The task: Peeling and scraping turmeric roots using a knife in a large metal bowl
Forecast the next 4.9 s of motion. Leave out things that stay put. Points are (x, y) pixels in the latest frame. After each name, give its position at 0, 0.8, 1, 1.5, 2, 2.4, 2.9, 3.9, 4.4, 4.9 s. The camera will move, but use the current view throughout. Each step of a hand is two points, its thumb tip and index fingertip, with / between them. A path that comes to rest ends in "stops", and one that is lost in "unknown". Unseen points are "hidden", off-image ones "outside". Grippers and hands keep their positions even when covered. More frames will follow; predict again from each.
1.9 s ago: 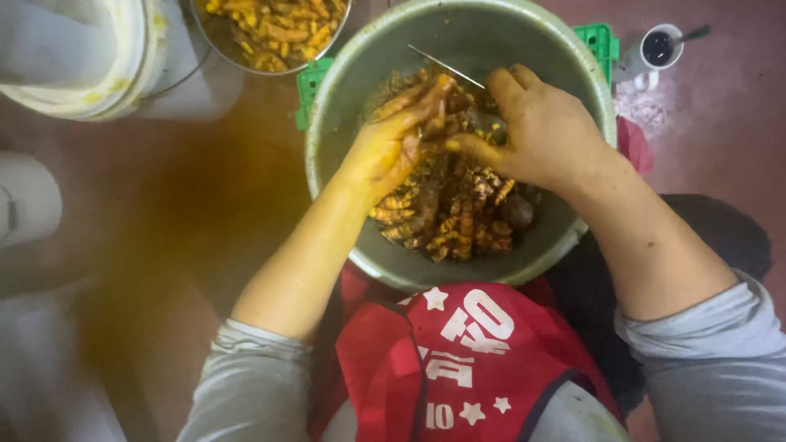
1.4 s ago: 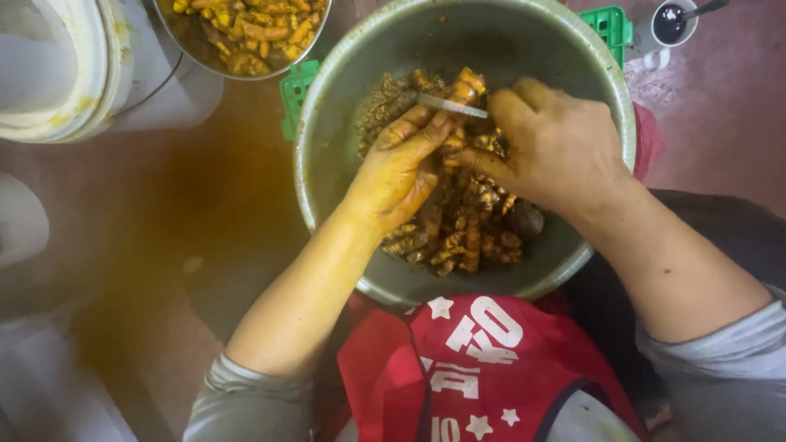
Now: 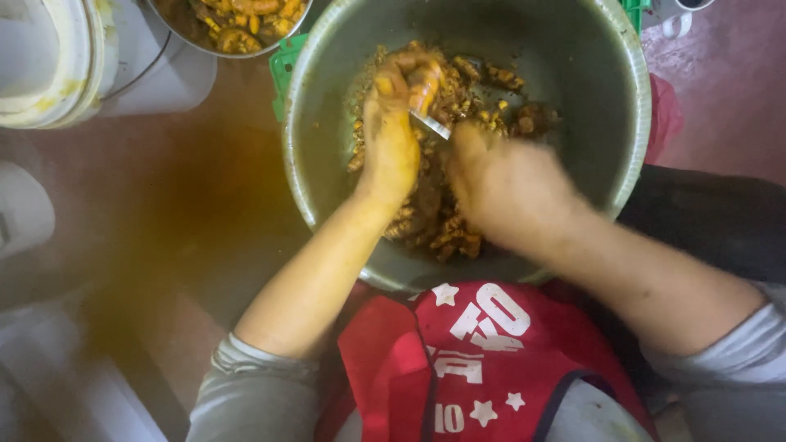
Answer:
small steel kitchen knife: (438, 129) (471, 81) (449, 123) (439, 123) (442, 113) (426, 139) (420, 148) (474, 79) (470, 91) (441, 104)
knobbly orange turmeric root: (422, 93) (420, 103) (414, 94) (408, 92) (407, 106) (403, 100) (404, 96) (410, 98) (424, 100) (413, 98)
left hand: (381, 86)/(433, 67) (356, 53)/(445, 23) (341, 62)/(450, 52) (304, 57)/(438, 38) (318, 57)/(437, 42) (315, 62)/(428, 49) (319, 56)/(432, 45) (347, 75)/(435, 47) (357, 74)/(441, 62) (333, 63)/(422, 66)
right hand: (456, 161)/(471, 157) (480, 116)/(501, 116) (469, 156)/(477, 152) (456, 159)/(466, 154) (457, 156)/(469, 146) (454, 181)/(455, 170) (438, 189)/(444, 166) (458, 123)/(477, 125) (435, 123)/(444, 92) (448, 144)/(460, 136)

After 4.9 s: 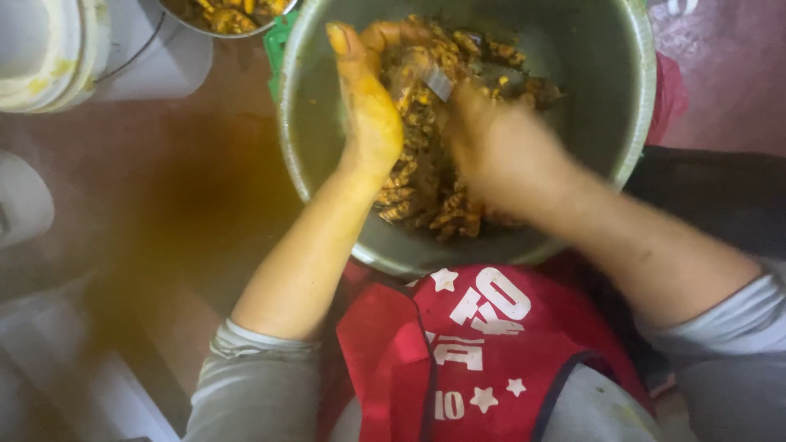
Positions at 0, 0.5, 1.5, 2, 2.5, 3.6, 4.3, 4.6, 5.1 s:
small steel kitchen knife: (441, 85) (442, 70) (427, 118) (479, 71) (462, 49) (420, 103) (426, 88) (435, 89) (446, 57)
knobbly orange turmeric root: (413, 76) (407, 81) (413, 70) (434, 66) (408, 67) (399, 81) (395, 86) (399, 80) (414, 90)
left hand: (329, 37)/(421, 43) (321, 33)/outside (318, 20)/(426, 34) (367, 20)/(441, 8) (336, 27)/(423, 17) (304, 37)/(406, 41) (301, 28)/(409, 38) (296, 24)/(420, 29) (326, 25)/(439, 33)
right hand: (448, 126)/(460, 118) (457, 120)/(465, 92) (428, 154)/(433, 141) (431, 102)/(461, 57) (457, 74)/(457, 78) (442, 144)/(444, 114) (440, 137)/(452, 122) (438, 127)/(454, 124) (460, 95)/(479, 86)

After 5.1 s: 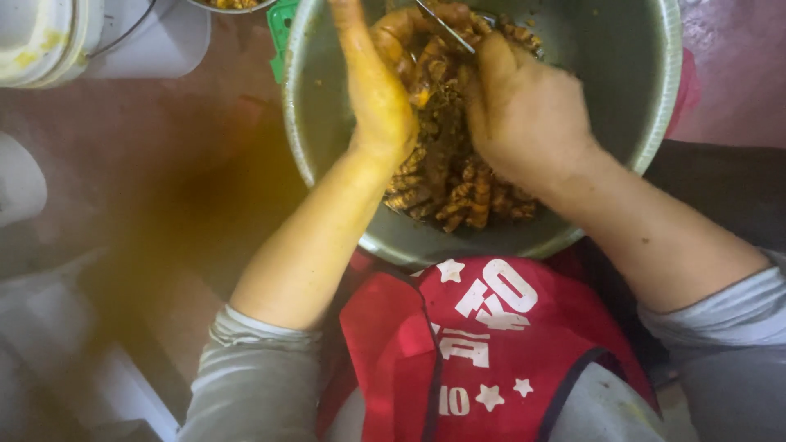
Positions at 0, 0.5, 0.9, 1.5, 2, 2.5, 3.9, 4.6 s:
small steel kitchen knife: (459, 38) (457, 38) (443, 59) (442, 68) (454, 72) (459, 64) (448, 83) (455, 69)
left hand: outside/(455, 11) (367, 16)/outside (359, 6)/(464, 25) (345, 2)/(458, 24) outside/(474, 30) outside/(465, 24) outside/(483, 23) outside/(483, 12)
right hand: (472, 79)/(492, 70) (440, 96)/(474, 20) (441, 98)/(468, 74) (436, 108)/(465, 71) (447, 109)/(474, 81) (445, 113)/(482, 94) (443, 118)/(462, 97) (438, 110)/(480, 93)

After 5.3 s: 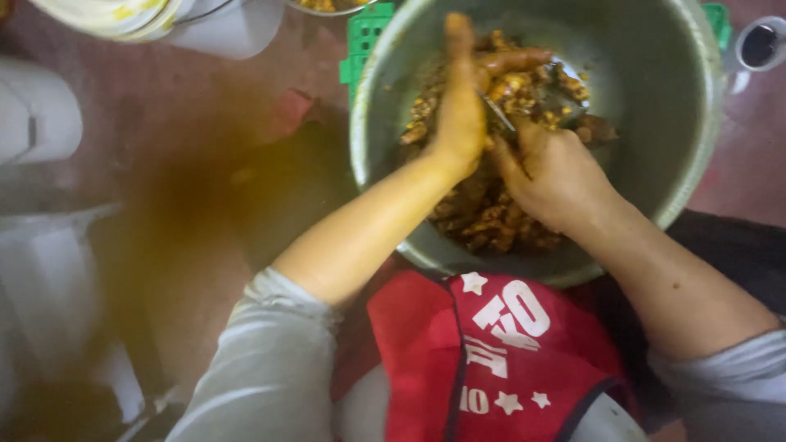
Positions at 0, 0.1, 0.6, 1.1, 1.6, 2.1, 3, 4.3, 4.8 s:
small steel kitchen knife: (504, 120) (495, 126) (519, 98) (520, 102) (503, 110) (485, 123) (517, 95) (494, 83) hidden
knobbly orange turmeric root: (501, 96) (499, 95) (500, 93) (495, 95) (491, 94) (481, 84) (492, 107) (484, 102) (487, 101)
left hand: (450, 24)/(553, 59) (433, 23)/(548, 46) (440, 14)/(548, 26) (430, 17)/(537, 27) (428, 16)/(533, 27) (415, 12)/(517, 25) (492, 132)/(537, 50) (484, 130)/(499, 68) (490, 123)/(498, 50)
right hand: (493, 141)/(524, 158) (483, 152)/(517, 175) (490, 140)/(537, 88) (513, 125)/(535, 119) (496, 137)/(520, 144) (492, 152)/(508, 142) (535, 130)/(537, 87) (510, 106)/(525, 106) (540, 91)/(553, 101)

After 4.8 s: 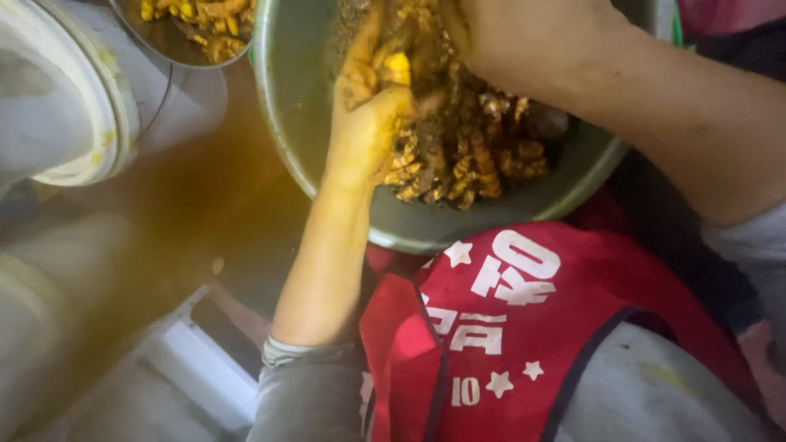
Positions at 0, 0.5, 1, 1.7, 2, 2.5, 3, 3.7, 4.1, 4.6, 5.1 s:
small steel kitchen knife: hidden hidden hidden hidden hidden (406, 44) hidden hidden hidden (419, 32) (417, 50)
knobbly orange turmeric root: (397, 74) (378, 64) (382, 67) (390, 63) (389, 63) (379, 76) (377, 60) (373, 77) (376, 77) (379, 69) (386, 77)
left hand: (408, 96)/(382, 13) (366, 24)/(377, 12) (301, 42)/(397, 25) (316, 39)/(392, 17) (358, 41)/(386, 34) (295, 49)/(384, 17) (286, 56)/(386, 10) (290, 56)/(368, 17) (306, 50)/(349, 25) (295, 35)/(386, 7) (300, 35)/(395, 24)
right hand: (440, 35)/(465, 35) (457, 8)/(482, 5) (444, 22)/(462, 12) (447, 28)/(460, 18) (447, 10)/(463, 1) (426, 75)/(445, 54) (441, 97)/(462, 84) (447, 80)/(469, 63) (461, 86)/(467, 72) (433, 62)/(463, 44) (420, 82)/(454, 44)

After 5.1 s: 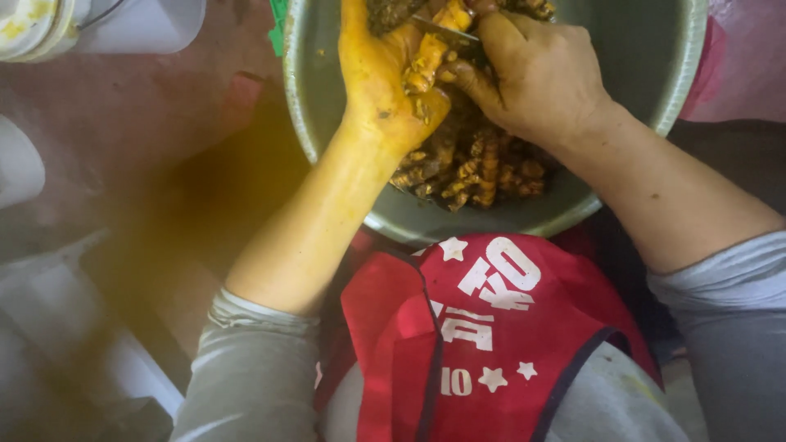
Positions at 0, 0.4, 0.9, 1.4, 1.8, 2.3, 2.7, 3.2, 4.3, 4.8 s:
small steel kitchen knife: (459, 36) (468, 33) (470, 27) (466, 30) (469, 27) (468, 33) (447, 54) (475, 32) (500, 25) (488, 19)
knobbly orange turmeric root: (434, 49) (436, 47) (421, 37) (423, 29) (437, 25) (435, 37) (408, 37) (405, 57) (394, 12) (401, 25)
left hand: outside outside outside outside outside/(403, 2) outside outside/(387, 10) (413, 17)/(405, 24) outside outside
right hand: (452, 68)/(496, 42) (454, 68)/(496, 30) (465, 57)/(499, 59) (459, 67)/(477, 82) (462, 62)/(473, 67) (463, 71)/(484, 68) (458, 85)/(482, 73) (481, 62)/(517, 56) (494, 81)/(522, 67) (464, 78)/(502, 33)

